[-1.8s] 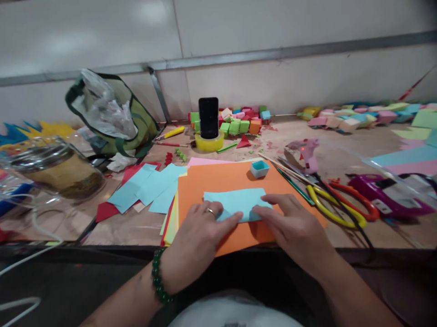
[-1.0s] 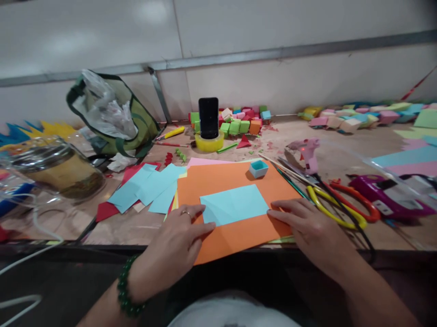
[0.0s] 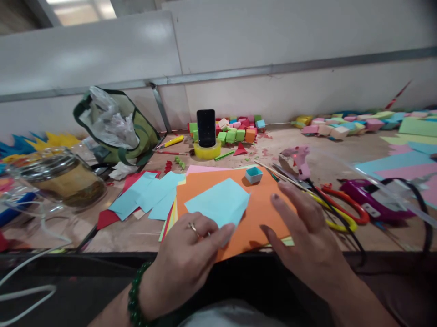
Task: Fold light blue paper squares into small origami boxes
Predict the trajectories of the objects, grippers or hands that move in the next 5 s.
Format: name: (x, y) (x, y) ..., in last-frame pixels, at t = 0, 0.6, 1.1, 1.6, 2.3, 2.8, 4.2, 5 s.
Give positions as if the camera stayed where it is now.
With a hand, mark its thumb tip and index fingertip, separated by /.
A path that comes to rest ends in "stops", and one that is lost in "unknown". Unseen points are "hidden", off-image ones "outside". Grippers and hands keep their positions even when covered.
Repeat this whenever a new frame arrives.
light blue paper square: (218, 205) (233, 219) (233, 207) (230, 205) (227, 208) (230, 211) (227, 203) (227, 203)
left hand: (214, 241)/(237, 228) (201, 232)/(215, 229) (206, 218)/(201, 230) (203, 214)/(198, 222) (203, 233)/(218, 228) (206, 216)/(202, 191) (212, 233)/(225, 234) (211, 235)/(229, 230)
right hand: (270, 222)/(264, 200) (266, 231)/(249, 233) (253, 222)/(250, 200) (256, 210)/(256, 193) (261, 224)/(243, 224) (282, 220)/(266, 216) (237, 216)/(246, 223) (237, 214)/(244, 219)

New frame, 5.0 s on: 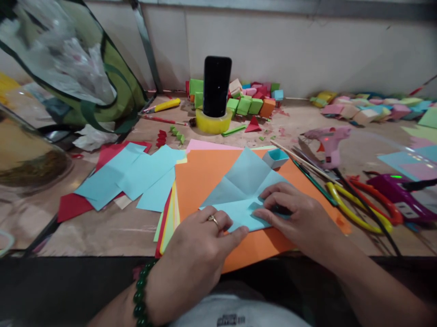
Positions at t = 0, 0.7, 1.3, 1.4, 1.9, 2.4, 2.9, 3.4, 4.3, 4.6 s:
light blue paper square: (245, 194) (244, 195) (244, 196) (245, 196) (242, 194) (244, 195) (252, 195) (251, 196) (255, 201) (251, 205)
left hand: (227, 237)/(250, 230) (226, 240)/(245, 236) (226, 243)/(245, 235) (225, 244)/(244, 235) (236, 246)/(246, 245) (235, 246)/(246, 245) (237, 258)/(254, 250) (236, 261)/(250, 252) (244, 253)/(247, 227) (243, 265)/(243, 230)
right hand: (258, 208)/(266, 215) (259, 209)/(267, 215) (260, 209)/(267, 216) (260, 209)/(267, 215) (260, 207)/(263, 204) (255, 223)/(258, 185) (299, 212)/(294, 191) (293, 217)/(291, 194) (269, 238)/(262, 245) (296, 243)/(272, 247)

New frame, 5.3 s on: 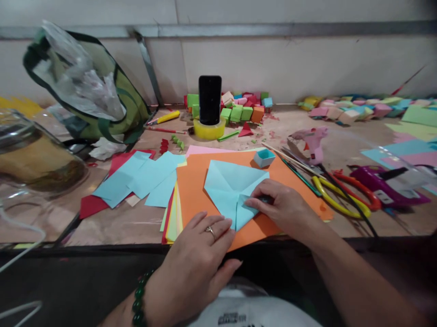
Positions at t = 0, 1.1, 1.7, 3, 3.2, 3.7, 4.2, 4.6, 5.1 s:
light blue paper square: (236, 192) (235, 191) (235, 191) (236, 190) (236, 192) (237, 191) (239, 192) (243, 194) (249, 193)
left hand: (237, 259)/(240, 237) (237, 249)/(242, 236) (233, 254)/(244, 229) (237, 246)/(246, 230) (237, 246)/(242, 235) (237, 248)/(242, 239) (242, 258)/(241, 237) (247, 254)/(238, 241) (231, 234)/(228, 238)
right hand: (247, 200)/(254, 204) (247, 201)/(255, 205) (246, 200)/(254, 205) (245, 215)/(246, 181) (259, 208)/(256, 180) (261, 202)/(265, 180) (259, 221)/(240, 226) (296, 209)/(278, 207) (265, 222)/(245, 222)

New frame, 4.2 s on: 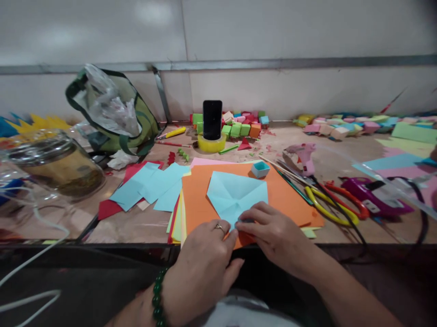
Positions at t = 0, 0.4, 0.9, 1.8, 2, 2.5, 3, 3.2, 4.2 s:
left hand: (239, 258)/(238, 240) (242, 253)/(236, 244) (229, 235)/(227, 240) (231, 234)/(230, 221) (230, 239)/(225, 211) (215, 232)/(218, 212) (209, 232)/(221, 220) (210, 232)/(220, 221) (211, 237)/(221, 224)
right hand: (253, 224)/(237, 230) (288, 215)/(272, 214) (259, 225)/(241, 226) (261, 219)/(248, 218) (251, 225)/(231, 223) (239, 209)/(245, 215) (237, 206)/(244, 213) (236, 206)/(244, 212) (229, 213)/(238, 191)

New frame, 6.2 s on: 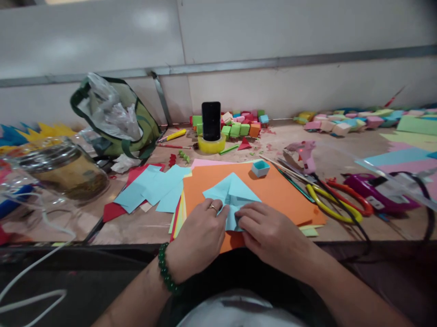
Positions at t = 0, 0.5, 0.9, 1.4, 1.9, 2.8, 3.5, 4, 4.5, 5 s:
left hand: (224, 223)/(231, 214) (218, 240)/(224, 229) (218, 243)/(223, 228) (217, 239)/(225, 220) (216, 237)/(225, 227) (212, 236)/(221, 233) (214, 239)/(228, 222) (216, 238)/(227, 230) stops
right hand: (249, 228)/(240, 232) (247, 214)/(247, 217) (241, 207)/(245, 211) (239, 206)/(247, 211) (239, 205)/(247, 211) (238, 205)/(246, 210) (238, 205)/(247, 209) (238, 204)/(247, 209) (237, 205)/(245, 208) (240, 211)/(249, 182)

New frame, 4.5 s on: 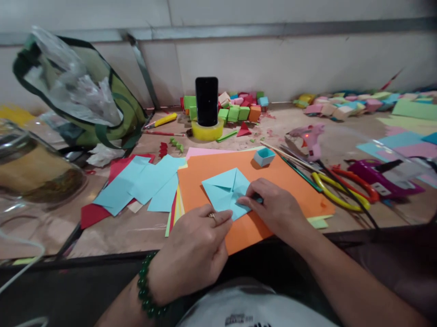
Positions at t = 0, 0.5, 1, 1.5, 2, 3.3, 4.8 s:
left hand: (219, 239)/(234, 231) (221, 238)/(236, 229) (221, 236)/(230, 239) (224, 234)/(232, 239) (225, 233)/(234, 236) (254, 262)/(238, 236) (234, 241)/(234, 221)
right hand: (241, 198)/(250, 201) (245, 205)/(254, 172) (258, 200)/(260, 174) (258, 197)/(260, 181) (262, 195)/(261, 180) (282, 214)/(263, 214) (272, 211)/(247, 194)

